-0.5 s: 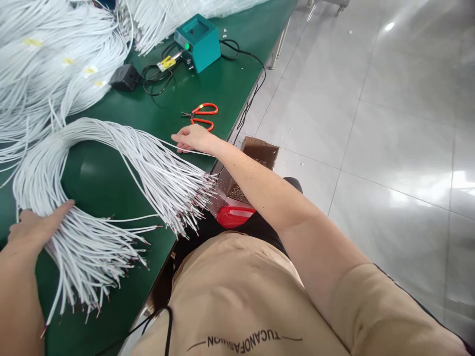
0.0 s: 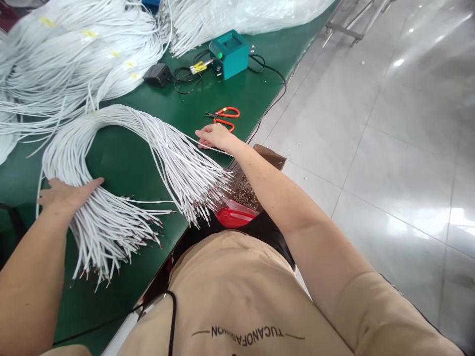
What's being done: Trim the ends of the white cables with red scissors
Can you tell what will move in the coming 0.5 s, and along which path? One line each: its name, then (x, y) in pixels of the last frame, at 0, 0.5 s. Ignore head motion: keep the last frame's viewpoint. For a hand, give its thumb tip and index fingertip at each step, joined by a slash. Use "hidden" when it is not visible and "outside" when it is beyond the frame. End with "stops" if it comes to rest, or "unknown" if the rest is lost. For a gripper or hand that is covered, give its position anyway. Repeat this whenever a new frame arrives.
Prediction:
right hand: (191, 130)/(198, 138) (159, 143)/(182, 136)

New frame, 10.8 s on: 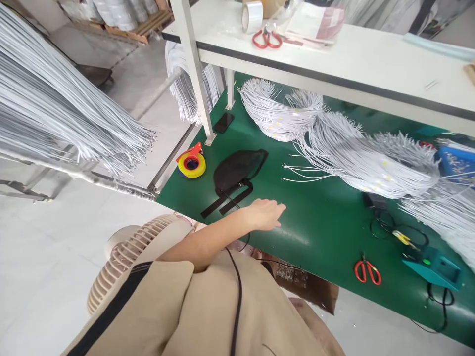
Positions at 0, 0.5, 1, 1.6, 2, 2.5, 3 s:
bundle of white cables: hidden hidden hidden (424, 186) (424, 186) (403, 170) (448, 162)
left hand: (280, 224)/(282, 213) (263, 243)/(260, 232) (270, 240)/(264, 232) (265, 249)/(257, 233) (269, 220)/(260, 204) (272, 220)/(268, 201) (285, 224)/(269, 201)

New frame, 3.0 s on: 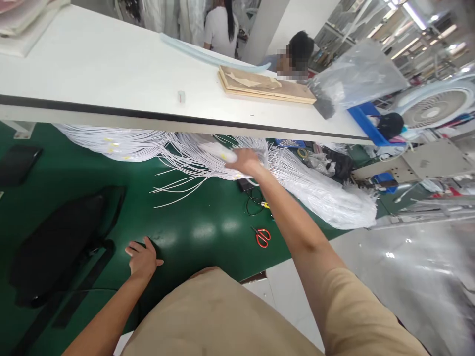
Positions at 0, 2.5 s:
bundle of white cables: (229, 155) (154, 290)
left hand: (171, 254)/(145, 239) (163, 240)/(147, 217)
right hand: (225, 168)/(231, 156) (187, 297)/(184, 272)

